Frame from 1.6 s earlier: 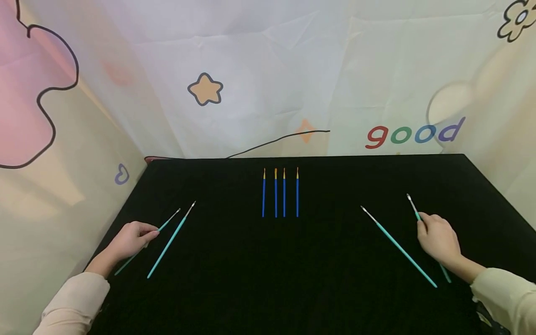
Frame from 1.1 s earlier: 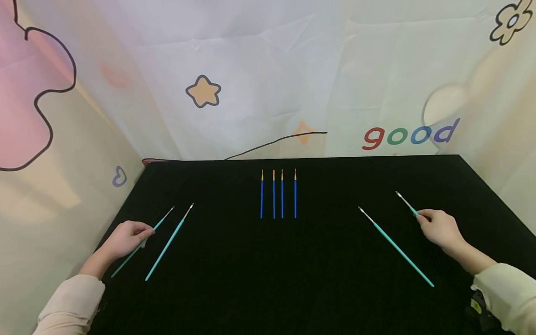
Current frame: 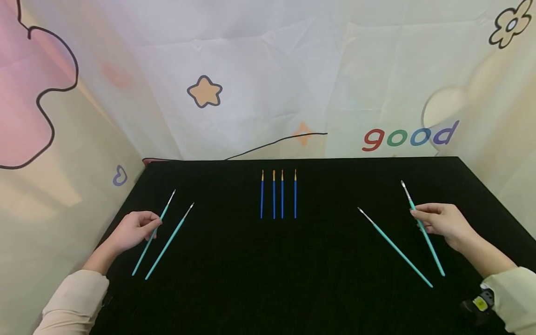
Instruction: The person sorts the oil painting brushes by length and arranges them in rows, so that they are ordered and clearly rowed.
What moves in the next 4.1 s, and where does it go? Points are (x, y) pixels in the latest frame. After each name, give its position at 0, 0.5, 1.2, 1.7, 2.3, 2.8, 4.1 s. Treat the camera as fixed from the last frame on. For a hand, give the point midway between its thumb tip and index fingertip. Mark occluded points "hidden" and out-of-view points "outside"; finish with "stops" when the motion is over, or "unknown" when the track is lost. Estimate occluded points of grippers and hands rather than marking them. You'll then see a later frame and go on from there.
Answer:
long teal paintbrush: (154, 233) (162, 230) (172, 227) (181, 226) (191, 231) (201, 235) (223, 241)
long teal paintbrush: (423, 228) (416, 228) (408, 227) (405, 227) (400, 226) (397, 226) (390, 227)
left hand: (172, 220) (178, 219) (187, 217) (194, 216) (203, 219) (213, 224) (233, 225)
right hand: (402, 209) (400, 208) (395, 207) (391, 207) (386, 206) (383, 206) (376, 207)

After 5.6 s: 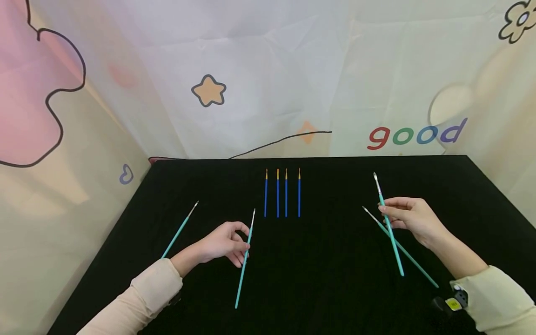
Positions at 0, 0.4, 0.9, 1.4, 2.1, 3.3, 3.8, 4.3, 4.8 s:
long teal paintbrush: (245, 259) (251, 263) (254, 270) (257, 268) stops
long teal paintbrush: (389, 224) (384, 223) (378, 223) (365, 226) (347, 235) (318, 250) (309, 256) (299, 261) (290, 263)
left hand: (255, 237) (260, 241) (263, 246) (265, 244) stops
right hand: (374, 204) (370, 204) (365, 203) (353, 206) (335, 216) (309, 228) (301, 234) (293, 238) (287, 241)

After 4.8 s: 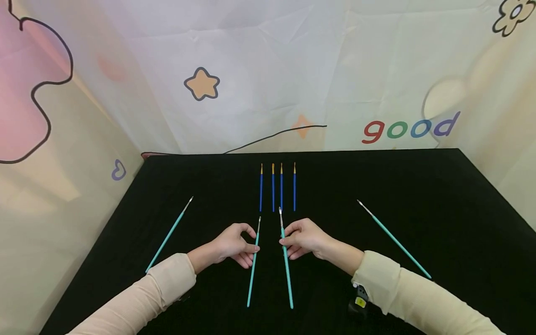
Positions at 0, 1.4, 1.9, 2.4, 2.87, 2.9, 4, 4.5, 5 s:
long teal paintbrush: (286, 258) (275, 262) stops
left hand: (262, 238) (262, 238) (262, 239) (258, 235) (255, 233) (255, 233) (241, 226) (234, 225) (225, 230)
right hand: (282, 236) (274, 239) (275, 240) (282, 237) (295, 231) (296, 231) (320, 225) (333, 222) (344, 221)

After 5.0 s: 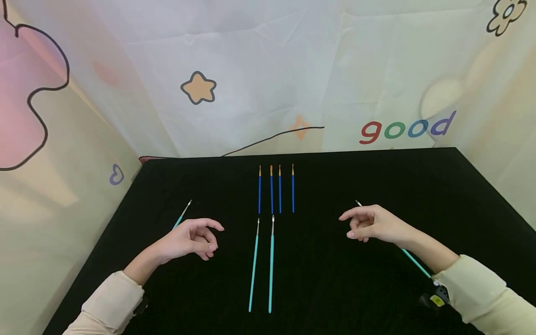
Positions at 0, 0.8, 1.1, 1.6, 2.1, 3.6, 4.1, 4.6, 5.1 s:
left hand: (224, 233) (209, 233) (204, 230) (196, 226) (189, 226) (184, 232) (179, 229) stops
right hand: (342, 222) (358, 223) (363, 222) (370, 220) (372, 220) stops

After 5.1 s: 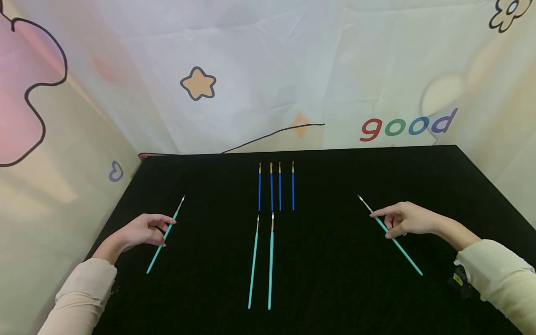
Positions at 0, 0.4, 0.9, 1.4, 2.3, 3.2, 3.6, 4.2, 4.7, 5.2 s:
long teal paintbrush: (166, 234) (166, 234) (166, 234) (165, 234) (165, 235) (177, 227) (182, 226) (188, 226) (197, 226) (205, 226)
long teal paintbrush: (390, 234) (390, 234) (390, 233) (391, 231) (391, 227) (386, 227) (383, 227) (377, 229) (373, 230) (371, 231)
left hand: (178, 226) (178, 226) (178, 226) (178, 226) (178, 227) (189, 220) (193, 220) (200, 220) (208, 220) (216, 220)
right hand: (373, 222) (373, 222) (373, 222) (375, 220) (379, 218) (374, 216) (371, 217) (366, 217) (362, 218) (361, 219)

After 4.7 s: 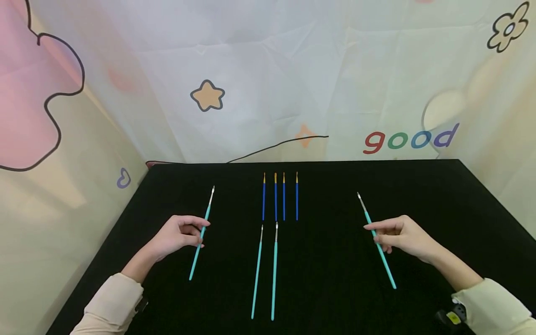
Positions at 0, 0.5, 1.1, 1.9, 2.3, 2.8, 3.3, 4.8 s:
long teal paintbrush: (202, 233) (210, 233) (220, 236) (234, 240) (239, 241) (248, 245) (258, 249) (282, 266)
long teal paintbrush: (377, 240) (375, 241) (371, 243) (370, 245) (368, 245) (367, 245) (366, 246) (360, 246)
left hand: (213, 227) (221, 227) (229, 230) (242, 234) (248, 232) (257, 234) (265, 239) (287, 254)
right hand: (366, 228) (365, 229) (361, 231) (360, 232) (359, 232) (357, 233) (356, 233) (351, 234)

